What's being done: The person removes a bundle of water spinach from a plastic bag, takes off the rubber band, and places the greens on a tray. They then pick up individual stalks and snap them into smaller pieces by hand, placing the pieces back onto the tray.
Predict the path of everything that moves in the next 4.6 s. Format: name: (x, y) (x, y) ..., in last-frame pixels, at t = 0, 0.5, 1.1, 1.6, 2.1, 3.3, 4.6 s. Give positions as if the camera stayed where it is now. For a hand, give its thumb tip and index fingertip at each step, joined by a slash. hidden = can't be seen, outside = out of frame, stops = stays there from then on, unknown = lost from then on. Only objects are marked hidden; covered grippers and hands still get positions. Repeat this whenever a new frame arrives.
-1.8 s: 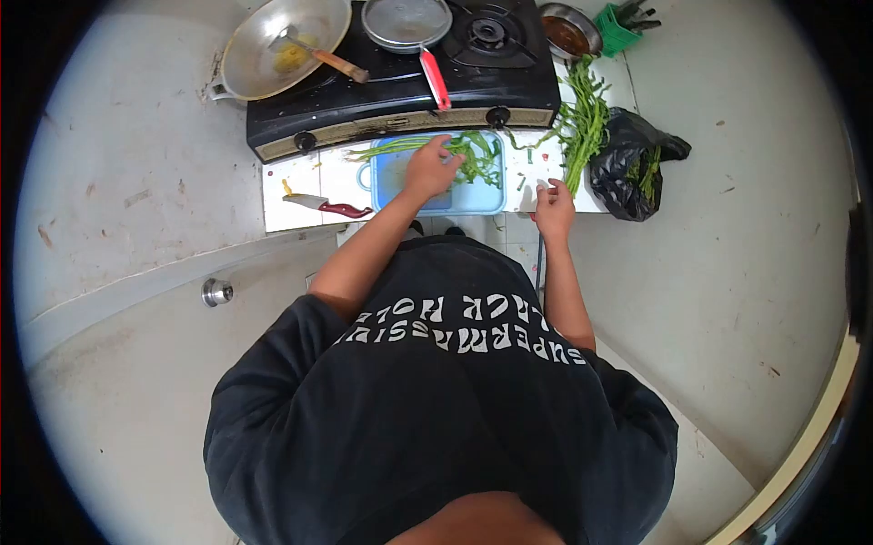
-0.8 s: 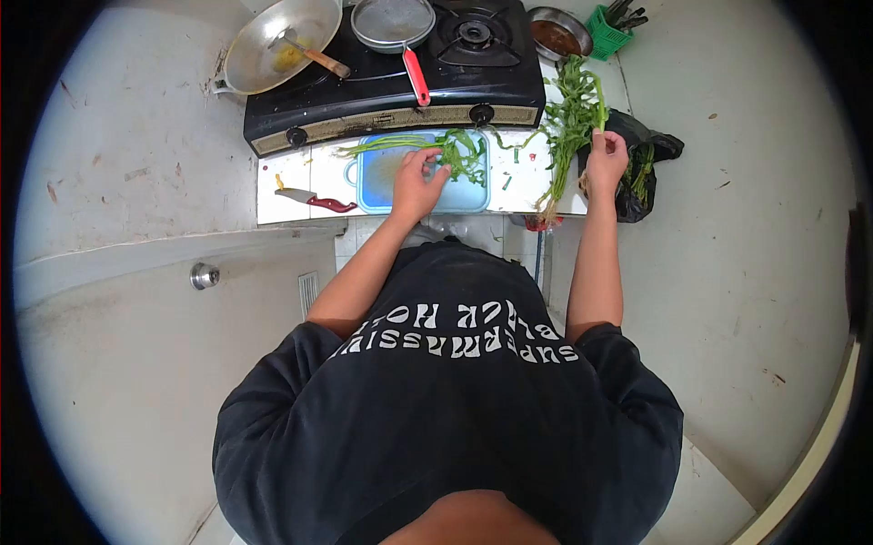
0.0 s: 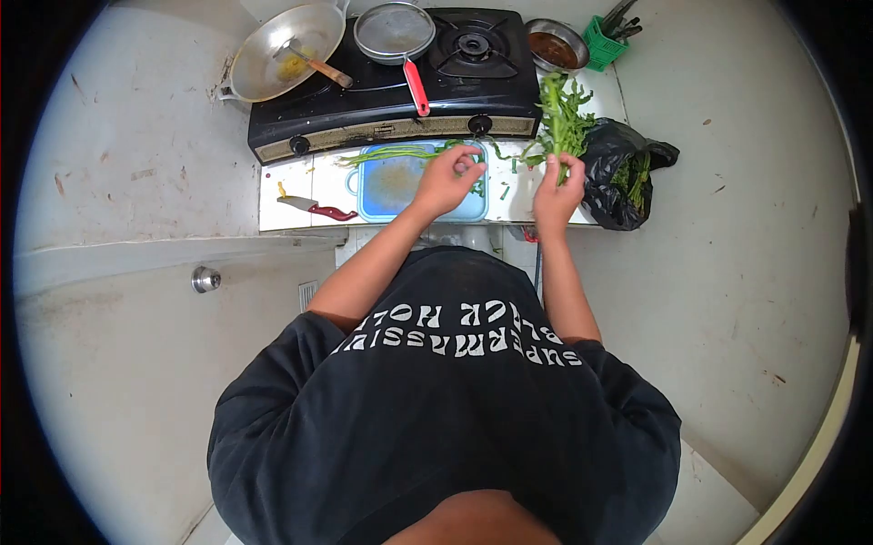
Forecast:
thick water spinach stalk with roots: (559, 134) (507, 135) (488, 117) (476, 126) (438, 126) (342, 158) (295, 175)
left hand: (481, 168)/(474, 153) (518, 150)/(520, 147) (497, 135)/(497, 120) (486, 139)/(487, 122) (446, 128)/(448, 111) (369, 171)/(361, 162) (312, 169)/(304, 164)
right hand: (553, 158)/(560, 158) (533, 179)/(539, 169) (548, 173)/(572, 156) (524, 176)/(520, 167) (500, 179)/(491, 180) (369, 204)/(376, 204) (324, 204)/(330, 196)

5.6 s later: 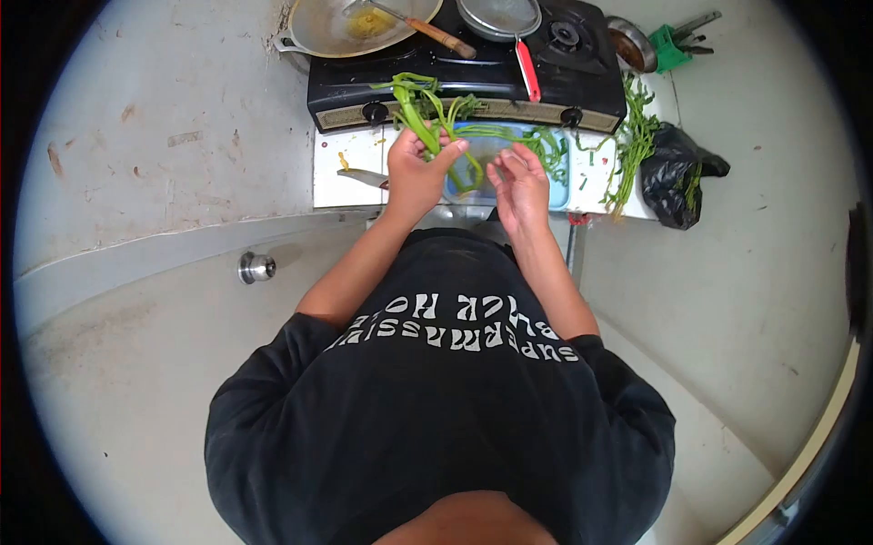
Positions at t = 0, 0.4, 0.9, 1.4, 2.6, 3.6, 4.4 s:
thick water spinach stalk with roots: (428, 136) (464, 116) (451, 127) (414, 126) (420, 146) (519, 138) (537, 142)
left hand: (463, 146)/(445, 135) (498, 136)/(480, 120) (486, 145)/(474, 131) (432, 123)/(436, 124) (438, 153)/(443, 155) (539, 155)/(532, 153) (553, 155)/(543, 151)
right hand: (505, 154)/(514, 144) (532, 127)/(528, 125) (493, 128)/(486, 129) (524, 153)/(521, 151) (458, 180)/(476, 165) (550, 155)/(551, 148) (580, 149)/(584, 139)

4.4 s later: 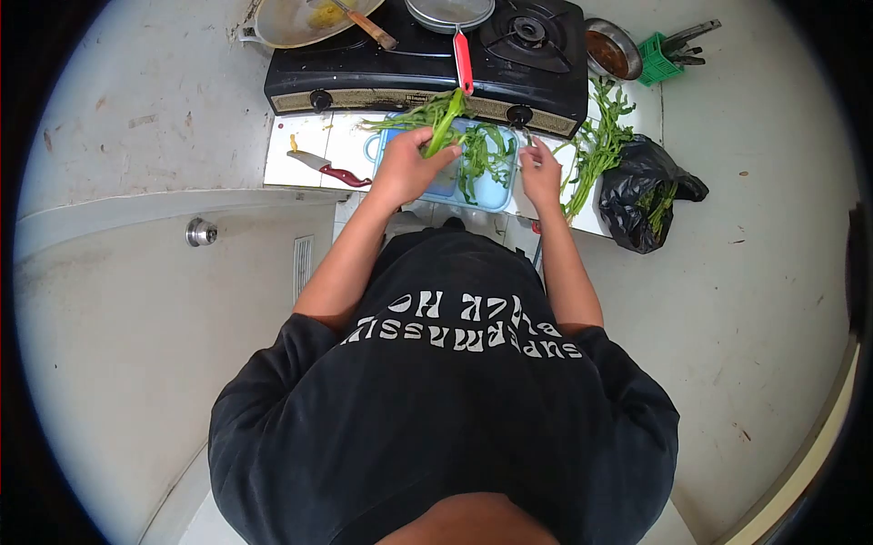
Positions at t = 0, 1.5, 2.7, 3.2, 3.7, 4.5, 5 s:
thick water spinach stalk with roots: (442, 134) (349, 144) (326, 132) (310, 132) (339, 124) (368, 101) (395, 128)
left hand: (455, 148)/(450, 144) (357, 143)/(366, 143) (326, 125)/(334, 125) (308, 110)/(316, 109) (331, 101)/(335, 98) (352, 76)/(359, 76) (380, 108)/(379, 110)
right hand: (520, 149)/(530, 139) (487, 161)/(488, 156) (342, 158)/(336, 141) (353, 167)/(354, 159) (392, 185)/(397, 182) (489, 174)/(487, 171) (417, 164)/(428, 147)

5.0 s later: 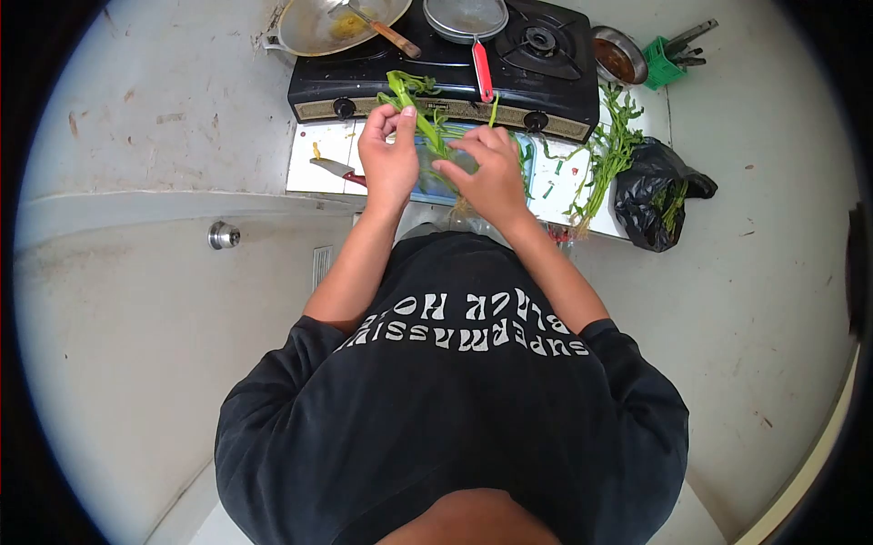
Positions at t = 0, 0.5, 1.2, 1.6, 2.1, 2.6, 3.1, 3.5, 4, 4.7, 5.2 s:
thick water spinach stalk with roots: (426, 129) (427, 134) (412, 131) (415, 132) (384, 111) (389, 98) (375, 95) (340, 94) (386, 92) (444, 97) (464, 94)
left hand: (411, 110)/(409, 113) (406, 124)/(409, 128) (391, 118)/(399, 116) (398, 119)/(408, 115) (366, 99)/(377, 98) (383, 90)/(393, 86) (374, 100)/(370, 94) (326, 83)/(335, 86) (385, 88)/(389, 88) (410, 101)/(414, 113) (459, 104)/(470, 97)
right hand: (447, 163)/(456, 147) (474, 156)/(481, 153) (515, 165)/(530, 145) (466, 167)/(448, 146) (435, 165)/(433, 165) (509, 139)/(519, 131) (383, 128)/(381, 107) (384, 143)/(385, 138) (510, 136)/(516, 132) (466, 137)/(468, 124) (510, 148)/(496, 144)

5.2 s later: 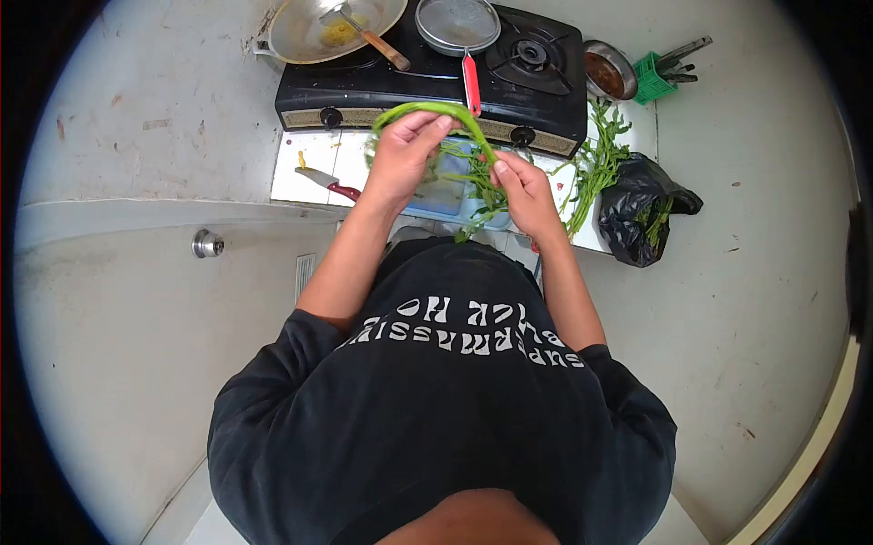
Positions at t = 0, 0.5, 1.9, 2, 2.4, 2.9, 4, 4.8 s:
thick water spinach stalk with roots: (452, 112) (434, 117) (384, 112) (383, 108) (461, 164) (454, 176) (412, 166) (396, 144)
left hand: (447, 122)/(458, 115) (427, 118)/(424, 112) (393, 108)/(394, 109) (405, 112)/(407, 110) (478, 191)/(478, 182) (478, 213)/(474, 202) (435, 191)/(434, 179) (420, 167)/(421, 155)
right hand: (496, 167)/(482, 162) (466, 169)/(472, 135) (550, 152)/(550, 146) (542, 154)/(540, 147) (514, 160)/(510, 154) (511, 159)/(507, 157) (485, 177)/(491, 169) (443, 154)/(441, 157)

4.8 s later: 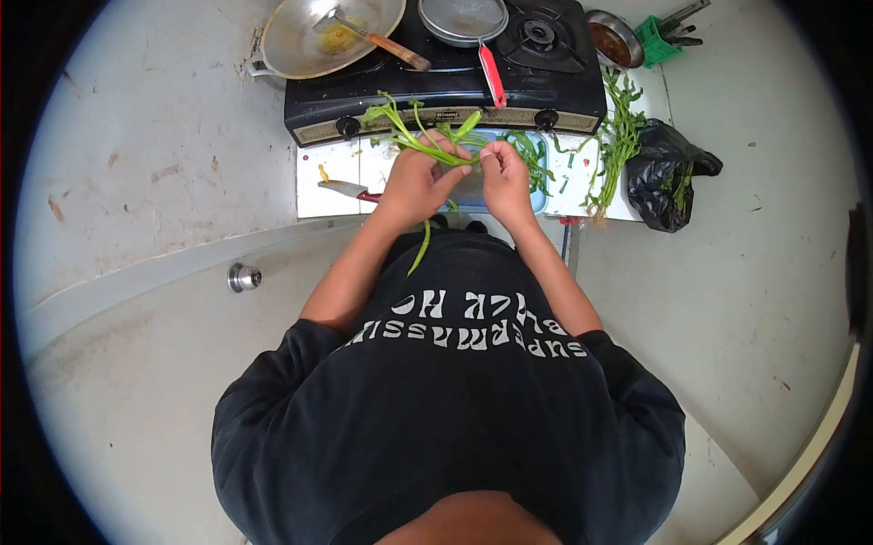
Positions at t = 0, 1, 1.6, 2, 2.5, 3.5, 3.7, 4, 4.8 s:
thick water spinach stalk with roots: (434, 150) (434, 127) (433, 116) (427, 112) (432, 116) (423, 129) (396, 110) (407, 111) (423, 121)
left hand: (466, 172)/(464, 160) (459, 148)/(462, 136) (441, 133)/(443, 126) (443, 136)/(441, 123) (450, 136)/(449, 129) (446, 140)/(447, 132) (413, 116)/(412, 107) (430, 121)/(434, 111) (439, 140)/(440, 137)
right hand: (482, 154)/(479, 156) (463, 168)/(465, 147) (463, 153)/(459, 151) (509, 142)/(503, 145) (481, 157)/(497, 136) (479, 137)/(475, 137) (559, 144)/(554, 141) (533, 172)/(546, 167) (450, 164)/(449, 156)

